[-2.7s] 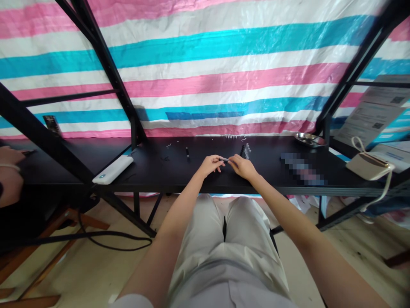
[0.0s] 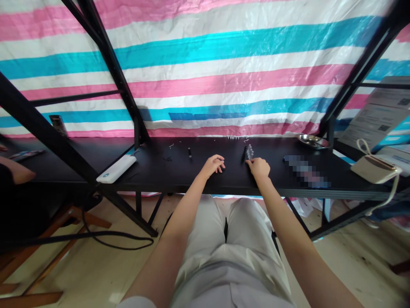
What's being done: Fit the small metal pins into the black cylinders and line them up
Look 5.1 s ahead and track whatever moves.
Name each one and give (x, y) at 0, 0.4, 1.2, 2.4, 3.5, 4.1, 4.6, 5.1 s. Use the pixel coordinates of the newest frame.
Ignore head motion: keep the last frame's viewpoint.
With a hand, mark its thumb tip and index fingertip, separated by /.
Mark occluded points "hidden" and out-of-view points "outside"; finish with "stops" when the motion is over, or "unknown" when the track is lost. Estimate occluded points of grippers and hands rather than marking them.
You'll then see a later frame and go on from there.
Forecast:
small black cylinder: (190, 152) (190, 152) (190, 152) (222, 162) (221, 160) (222, 161) (223, 161) (217, 156)
left hand: (223, 162)/(224, 160) (224, 162)/(224, 161) (199, 154)/(183, 154) (224, 164)/(225, 161) (221, 159)/(221, 158) (224, 162)/(224, 159) (225, 163)/(224, 160) (220, 156)/(217, 156)
right hand: (247, 161)/(250, 164) (247, 161)/(251, 163) (250, 154)/(258, 153) (229, 166)/(228, 162) (232, 163)/(231, 161) (231, 164)/(230, 161) (231, 166)/(229, 162) (234, 164)/(232, 161)

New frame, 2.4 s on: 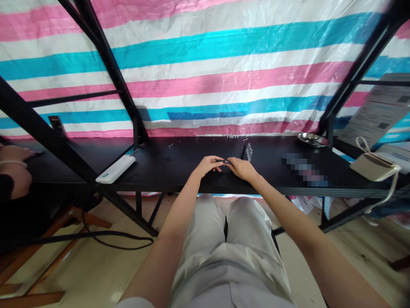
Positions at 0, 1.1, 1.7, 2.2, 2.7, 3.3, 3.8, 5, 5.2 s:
small black cylinder: (221, 162) (219, 160) (221, 160) (221, 160) (216, 156) (222, 160) (243, 156) stops
small silvery pin insert: (226, 163) (228, 160) (227, 161) (226, 162) (227, 159) (249, 154) (250, 159) stops
left hand: (223, 163)/(224, 160) (220, 158)/(220, 157) (222, 162)/(223, 159) (223, 162)/(223, 159) (219, 156)/(216, 156) (224, 161)/(222, 159) (243, 159)/(242, 157) (238, 161)/(242, 152) (239, 162)/(244, 152)
right hand: (228, 165)/(227, 161) (231, 162)/(230, 160) (230, 164)/(229, 160) (230, 165)/(228, 161) (233, 163)/(231, 160) (247, 160)/(248, 159) (249, 161)/(251, 163) stops

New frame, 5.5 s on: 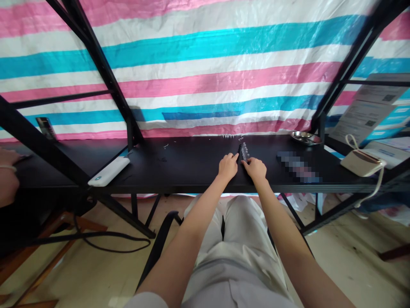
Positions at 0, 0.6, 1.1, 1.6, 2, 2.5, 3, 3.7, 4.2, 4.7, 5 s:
small black cylinder: (238, 158) (230, 155) (228, 154) (232, 154) (232, 156) (233, 156) (231, 156) (176, 153) stops
small silvery pin insert: (245, 160) (240, 159) (237, 157) (236, 158) (236, 158) hidden hidden hidden hidden hidden hidden
left hand: (235, 162)/(239, 155) (230, 156)/(231, 154) (229, 154)/(229, 152) (229, 155)/(232, 151) (231, 156)/(232, 156) (234, 157)/(232, 156) (232, 157)/(231, 159) (179, 157)/(178, 157) (179, 157)/(177, 157) (180, 158)/(177, 157) (180, 157)/(174, 154)
right hand: (243, 162)/(247, 163) (240, 162)/(242, 164) (238, 161)/(240, 162) (238, 162)/(239, 163) (237, 161)/(236, 156) (237, 161)/(235, 158) (236, 163)/(234, 154) (236, 160)/(234, 154) (256, 148)/(255, 146) (256, 152)/(258, 149) (250, 157)/(252, 154)

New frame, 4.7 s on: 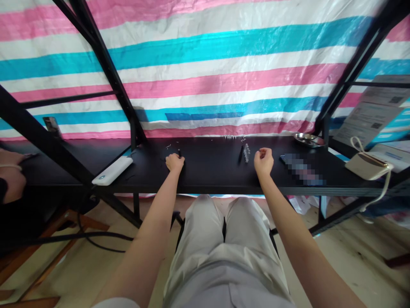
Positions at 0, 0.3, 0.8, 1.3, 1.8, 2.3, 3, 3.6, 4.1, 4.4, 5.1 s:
small black cylinder: hidden hidden hidden hidden hidden hidden (235, 159) (216, 156) (219, 156) (222, 158) (219, 158)
small silvery pin insert: hidden hidden hidden hidden hidden hidden (246, 157) (227, 156) (227, 158) (227, 160) hidden
left hand: (182, 158)/(180, 158) (182, 158)/(176, 154) (185, 157)/(183, 157) (187, 157)/(184, 157) (191, 155)/(183, 150) (239, 165)/(241, 152) (234, 161)/(234, 161) (217, 157)/(217, 157) (218, 157)/(220, 156) (221, 160)/(224, 157) (222, 160)/(220, 162)
right hand: (259, 154)/(260, 150) (253, 158)/(255, 156) (251, 159)/(253, 158) (250, 159)/(253, 158) (246, 162)/(250, 161) (246, 161)/(249, 161) (246, 162)/(247, 163) (232, 160)/(232, 161) (232, 161)/(232, 161) (229, 162)/(230, 162) (224, 163)/(223, 161)

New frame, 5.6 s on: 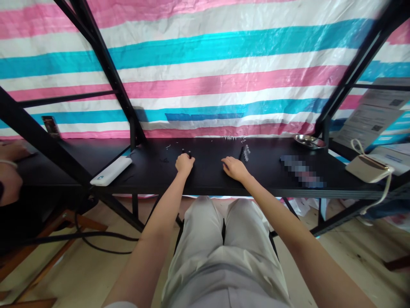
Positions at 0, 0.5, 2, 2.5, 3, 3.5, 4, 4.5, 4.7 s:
small black cylinder: hidden hidden hidden hidden (237, 157) (222, 157) stops
small silvery pin insert: hidden hidden hidden hidden (246, 158) (239, 155) (231, 158) (228, 159) hidden
left hand: (193, 158)/(191, 159) (190, 157)/(188, 158) (205, 159)/(203, 162) (238, 163)/(240, 152) (236, 159)/(236, 159) (223, 157)/(222, 157) stops
right hand: (224, 164)/(222, 162) (225, 164)/(222, 163) (254, 155)/(254, 153) (248, 161)/(249, 160) (248, 161)/(248, 161) (240, 161)/(241, 162) (234, 162)/(234, 162) (230, 162)/(230, 162) (229, 162)/(229, 163)

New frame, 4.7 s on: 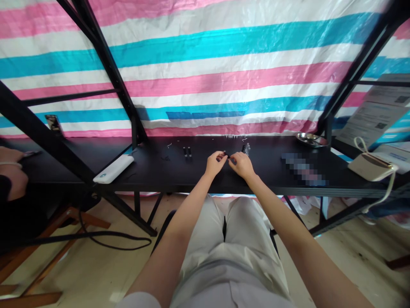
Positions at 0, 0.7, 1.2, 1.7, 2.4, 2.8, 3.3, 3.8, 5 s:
small black cylinder: (225, 155) (208, 152) (194, 151) stops
small black cylinder: hidden hidden hidden hidden hidden hidden hidden (237, 153) (224, 153)
small silvery pin insert: hidden hidden hidden hidden hidden hidden hidden (246, 155) (232, 156)
left hand: (226, 157)/(226, 155) (212, 155)/(210, 157) (197, 155)/(197, 156) (196, 154)/(195, 154) (198, 156)/(195, 158) (228, 157)/(230, 148) (236, 159)/(244, 147) (237, 155)/(237, 156) (223, 154)/(225, 153)
right hand: (230, 160)/(231, 161) (228, 163)/(226, 160) (229, 163)/(226, 162) (229, 164)/(227, 163) (234, 159)/(233, 160) (250, 157)/(252, 155) (248, 159)/(249, 157) (247, 157)/(249, 156) (237, 159)/(236, 159)

